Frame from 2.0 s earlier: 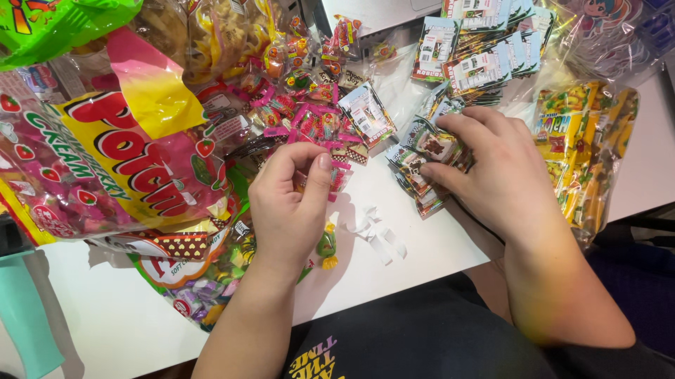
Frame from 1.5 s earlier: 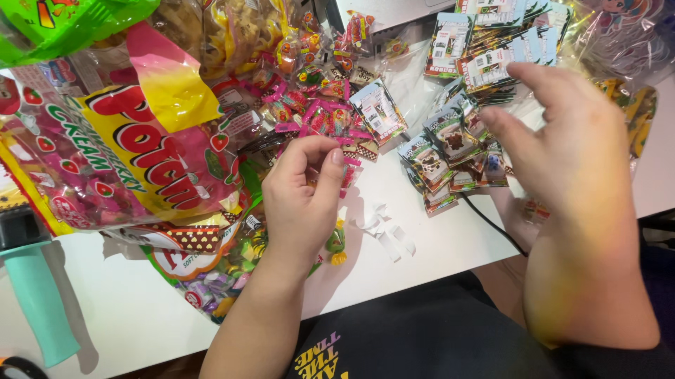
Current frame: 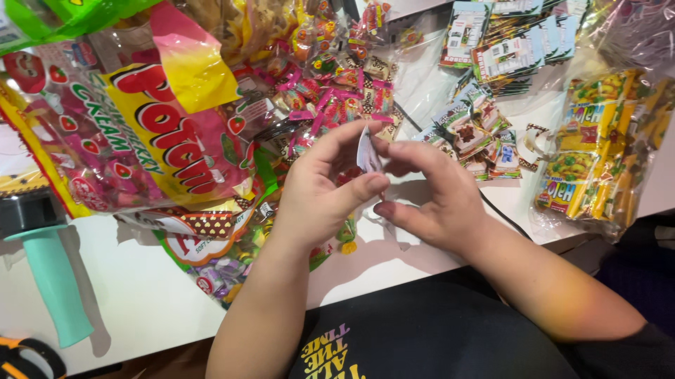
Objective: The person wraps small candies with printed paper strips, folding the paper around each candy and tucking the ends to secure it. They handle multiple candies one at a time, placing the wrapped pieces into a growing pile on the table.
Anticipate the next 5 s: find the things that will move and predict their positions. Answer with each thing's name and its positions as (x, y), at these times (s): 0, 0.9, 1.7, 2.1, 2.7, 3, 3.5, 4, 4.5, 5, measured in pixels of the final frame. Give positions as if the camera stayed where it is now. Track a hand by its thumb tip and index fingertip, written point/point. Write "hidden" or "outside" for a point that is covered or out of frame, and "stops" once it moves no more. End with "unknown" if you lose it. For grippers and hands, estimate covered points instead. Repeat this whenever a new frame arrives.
printed light-blue paper sleeve: (370, 158) (394, 195) (402, 205) (409, 214) (410, 224) (417, 229) (406, 194) (389, 188) (382, 166) (385, 172)
Choco Joy candy: hidden (383, 135) (383, 135) (383, 135) (383, 135) (383, 135) (383, 135) (391, 122) (401, 108) (444, 91)
left hand: (384, 179)/(375, 126) (399, 227)/(405, 173) (409, 241)/(417, 185) (413, 250)/(424, 195) (421, 262)/(427, 206) (424, 259)/(426, 213) (393, 207)/(406, 172) (403, 205)/(389, 167) (388, 198)/(387, 154) (392, 197)/(391, 147)
right hand: (381, 208)/(393, 151) (416, 206)/(413, 190) (440, 212)/(426, 202) (450, 214)/(432, 209) (432, 243)/(428, 229) (432, 240)/(443, 237) (412, 207)/(418, 195) (379, 126)/(384, 131) (408, 118)/(403, 109) (449, 92)/(476, 70)

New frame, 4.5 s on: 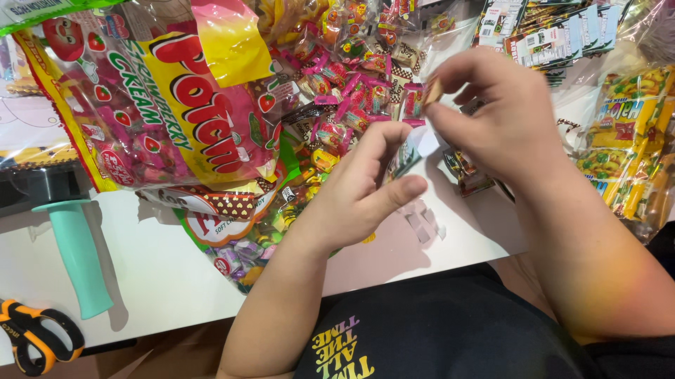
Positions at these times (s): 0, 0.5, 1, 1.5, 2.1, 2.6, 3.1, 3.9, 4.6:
printed light-blue paper sleeve: (413, 151) (415, 157) (407, 136) (402, 138) (404, 143) (406, 143) (410, 146) (405, 142) (413, 137)
Choco Joy candy: (432, 94) (481, 75) (470, 71) (437, 120) (419, 136) hidden hidden hidden hidden
left hand: (421, 181)/(418, 139) (423, 182)/(421, 132) (417, 157)/(402, 115) (415, 154)/(397, 115) (408, 155)/(401, 126) (409, 150)/(400, 126) (415, 153)/(405, 126) (401, 153)/(399, 122) (413, 151)/(409, 119)
right hand: (439, 105)/(435, 95) (488, 76)/(518, 54) (485, 69)/(508, 57) (453, 123)/(480, 116) (425, 130)/(430, 133) (427, 137)/(430, 150) (445, 154)/(423, 149) (425, 154)/(419, 139) (422, 144)/(420, 143)

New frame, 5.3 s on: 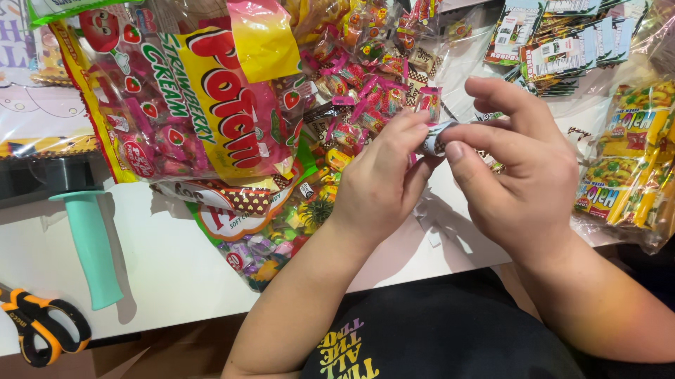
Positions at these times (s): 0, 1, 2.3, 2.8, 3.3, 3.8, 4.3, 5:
printed light-blue paper sleeve: (433, 140) (436, 141) (448, 153) (448, 149) (454, 152) (450, 152) (452, 149) (443, 143)
left hand: (429, 156)/(427, 129) (427, 149)/(431, 129) (438, 163)/(448, 136) (439, 157)/(447, 134) (437, 164)/(450, 136) (439, 159)/(448, 135) (432, 159)/(446, 132) (425, 149)/(441, 126)
right hand: (454, 139)/(448, 129) (442, 140)/(442, 129) (459, 139)/(459, 148) (456, 140)/(453, 136) (474, 147)/(469, 154) (458, 143)/(459, 142) (463, 148)/(458, 160) (447, 144)/(448, 143)

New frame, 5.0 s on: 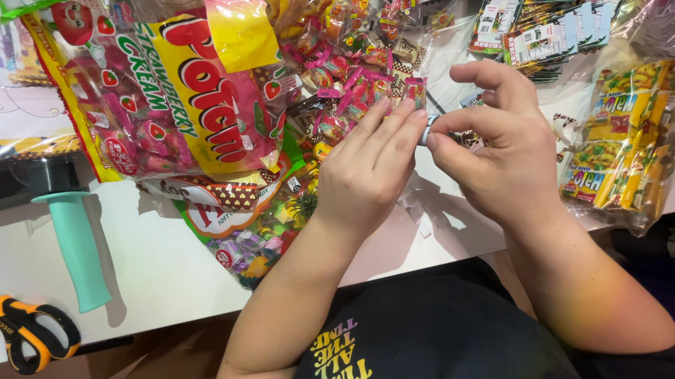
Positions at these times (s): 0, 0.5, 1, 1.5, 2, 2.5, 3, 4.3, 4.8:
printed light-blue paper sleeve: (427, 131) (383, 106) (366, 108) (420, 177) (415, 148) (414, 148) (415, 145) (429, 157) (430, 157)
Choco Joy candy: hidden hidden hidden (421, 174) (420, 147) hidden hidden hidden hidden
left hand: (409, 136)/(423, 113) (373, 123)/(371, 88) (353, 115)/(353, 90) (396, 171)/(434, 121) (384, 148)/(415, 110) (394, 152)/(418, 109) (388, 148)/(404, 118) (422, 153)/(423, 149) (430, 157)/(423, 156)
right hand: (432, 132)/(432, 131) (492, 135)/(483, 140) (423, 187)/(420, 184) (409, 187)/(412, 147) (402, 167)/(412, 123) (404, 166)/(419, 151) (413, 169)/(439, 106) (441, 158)/(488, 75) (438, 157)/(437, 153)

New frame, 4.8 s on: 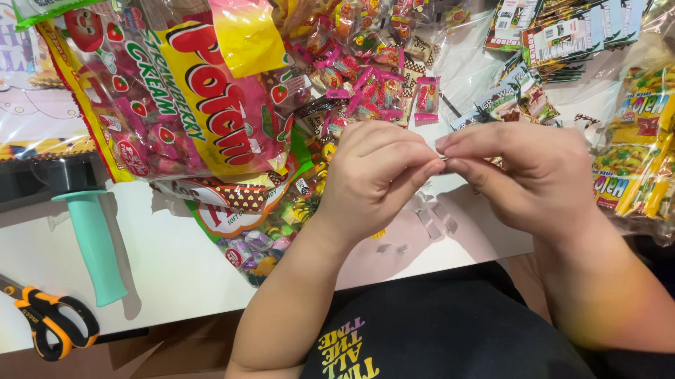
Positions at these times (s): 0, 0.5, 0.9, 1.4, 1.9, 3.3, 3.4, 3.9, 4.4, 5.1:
printed light-blue paper sleeve: (442, 162) (455, 161) (450, 131) (455, 134) (439, 148) (437, 166) (441, 161) (436, 142) (435, 165) (445, 152)
left hand: (441, 163)/(434, 162) (440, 176)/(452, 173) (421, 139)/(414, 153) (430, 151)/(413, 165) (425, 144)/(414, 154) (417, 140)/(412, 153) (422, 140)/(418, 146) (415, 133)/(420, 137) (413, 142)/(414, 149) (426, 153)/(418, 167)
right hand: (450, 161)/(449, 158) (482, 146)/(454, 116) (461, 146)/(477, 99) (484, 126)/(490, 130) (470, 141)/(469, 155) (430, 168)/(431, 141) (435, 161)/(441, 141) (420, 152)/(442, 124) (423, 169)/(436, 142) (432, 158)/(455, 135)

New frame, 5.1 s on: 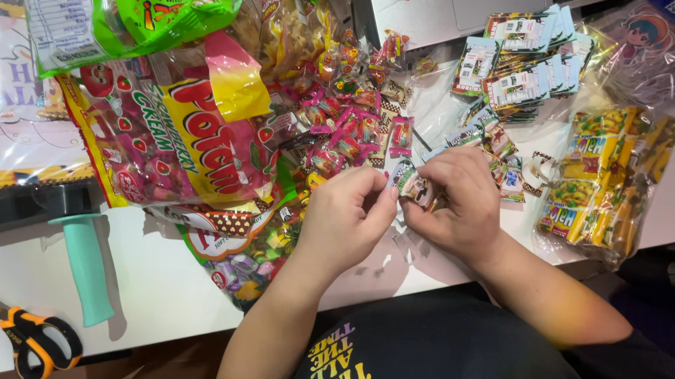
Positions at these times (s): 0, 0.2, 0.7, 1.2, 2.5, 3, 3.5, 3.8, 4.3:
printed light-blue paper sleeve: (412, 185) (423, 180) (415, 178) (407, 183) (490, 134) (490, 134) (490, 134) (490, 134) hidden
printed paper sleeve with white label: (476, 65) (476, 65) (476, 65) (476, 65) (476, 65) (476, 66) (481, 55) (437, 92) (405, 132)
left hand: (393, 187)/(387, 199) (403, 182)/(401, 187) (399, 185)/(393, 194) (385, 186)/(379, 195) (351, 193)/(340, 194) (426, 307)/(437, 255) (429, 271)/(426, 252) (418, 189)/(405, 150) (425, 160)/(405, 106)
right hand: (400, 190)/(420, 171) (406, 191)/(429, 167) (414, 180)/(426, 164) (419, 193)/(417, 172) (524, 127)/(531, 112) (470, 71)/(496, 36) (486, 49)/(496, 44) (452, 78)/(467, 44) (440, 132)/(449, 101)

